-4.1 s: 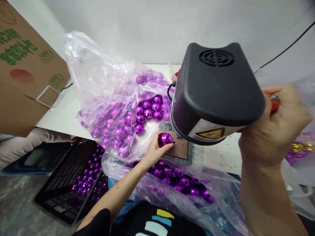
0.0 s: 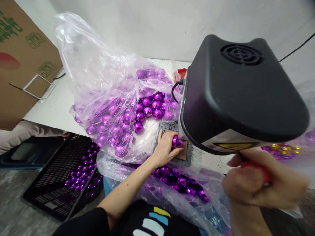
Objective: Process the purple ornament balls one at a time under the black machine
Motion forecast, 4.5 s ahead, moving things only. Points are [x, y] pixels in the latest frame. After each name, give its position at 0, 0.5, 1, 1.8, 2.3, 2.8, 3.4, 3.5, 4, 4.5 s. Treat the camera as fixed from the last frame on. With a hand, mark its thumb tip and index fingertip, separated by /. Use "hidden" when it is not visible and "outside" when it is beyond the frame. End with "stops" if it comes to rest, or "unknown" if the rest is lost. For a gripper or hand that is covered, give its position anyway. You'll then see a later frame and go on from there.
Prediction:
red machine lever handle: [257, 172] [276, 150] [302, 121] [298, 110] [296, 110] [261, 147] [234, 174] [230, 174] [256, 158] [301, 130]
purple ornament ball: [138, 128] [138, 128] [146, 130] [173, 141] [177, 141] [177, 142] [177, 142] [177, 142] [178, 142] hidden
left hand: [181, 147]/[180, 135] [169, 173]/[173, 154] [149, 131]/[149, 122] [177, 146]/[175, 136] [181, 147]/[180, 137] [182, 148]/[179, 137] [183, 148]/[179, 138] [183, 148]/[179, 141] [183, 147]/[179, 136] [182, 190]/[183, 161]

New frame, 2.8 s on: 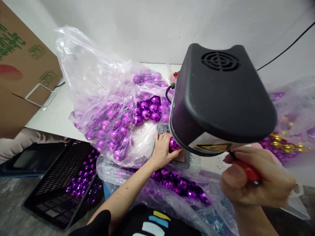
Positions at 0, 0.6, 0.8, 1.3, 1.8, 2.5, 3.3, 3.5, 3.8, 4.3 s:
red machine lever handle: [250, 147] [228, 176] [225, 176] [246, 159] [282, 131] [284, 124] [281, 111] stops
purple ornament ball: hidden hidden hidden hidden hidden [146, 120] [159, 142] [161, 143] [167, 142] [173, 143]
left hand: [180, 150]/[176, 139] [181, 150]/[177, 141] [181, 150]/[177, 143] [180, 150]/[177, 138] [181, 193]/[180, 164] [149, 122]/[148, 117] [158, 140]/[162, 135] [158, 136]/[163, 135] [171, 145]/[168, 136] [179, 148]/[177, 140]

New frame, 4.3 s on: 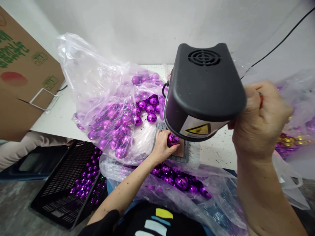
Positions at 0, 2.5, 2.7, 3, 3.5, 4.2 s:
red machine lever handle: [260, 99] hidden [254, 129] [261, 117] [260, 99] [260, 99]
purple ornament ball: [152, 118] [152, 118] [152, 118] [151, 118] [161, 144] [174, 142]
left hand: [178, 144]/[176, 137] [167, 183]/[169, 163] [160, 143]/[162, 136] [155, 121]/[154, 113] [164, 143]/[165, 137] [177, 144]/[176, 136]

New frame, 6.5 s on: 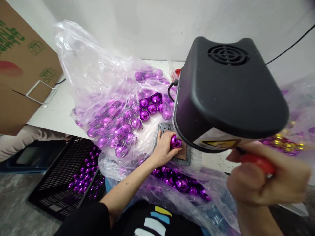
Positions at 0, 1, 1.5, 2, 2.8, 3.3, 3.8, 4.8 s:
red machine lever handle: [258, 165] [287, 123] [289, 119] [292, 116] [292, 110] [292, 110] [267, 158] [208, 161]
purple ornament ball: hidden hidden [139, 123] [137, 120] [168, 137] [175, 141] stops
left hand: [180, 147]/[178, 135] [140, 112]/[142, 107] unknown
right hand: [237, 157]/[226, 147] [261, 111]/[249, 111] unknown

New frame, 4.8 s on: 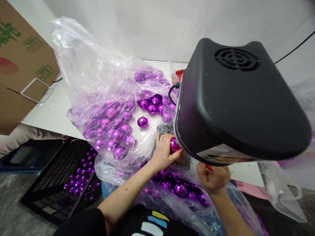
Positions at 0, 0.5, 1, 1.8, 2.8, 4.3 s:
red machine lever handle: [209, 168] [306, 148] [300, 139] [299, 132] [299, 127] [234, 184]
purple ornament ball: [175, 145] [172, 166] hidden hidden hidden hidden
purple ornament ball: [143, 123] [143, 123] [142, 122] [172, 148] [170, 143] [176, 146]
left hand: [180, 149]/[178, 141] [176, 174]/[176, 157] [145, 127]/[150, 118] [175, 148]/[174, 138] [170, 143]/[169, 137] [181, 151]/[179, 140]
right hand: [205, 162]/[202, 163] [278, 133]/[255, 128] [274, 126]/[258, 122] [270, 119]/[256, 119] [275, 115]/[255, 116] [217, 169]/[216, 168]

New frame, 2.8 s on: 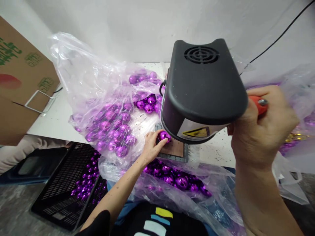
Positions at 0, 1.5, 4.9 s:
red machine lever handle: [257, 106] [221, 165] [261, 111]
left hand: [167, 139]/[166, 133] [178, 145]/[175, 135] [144, 118]/[145, 114]
right hand: [236, 97]/[229, 102] [207, 154]/[205, 153] [239, 100]/[229, 103]

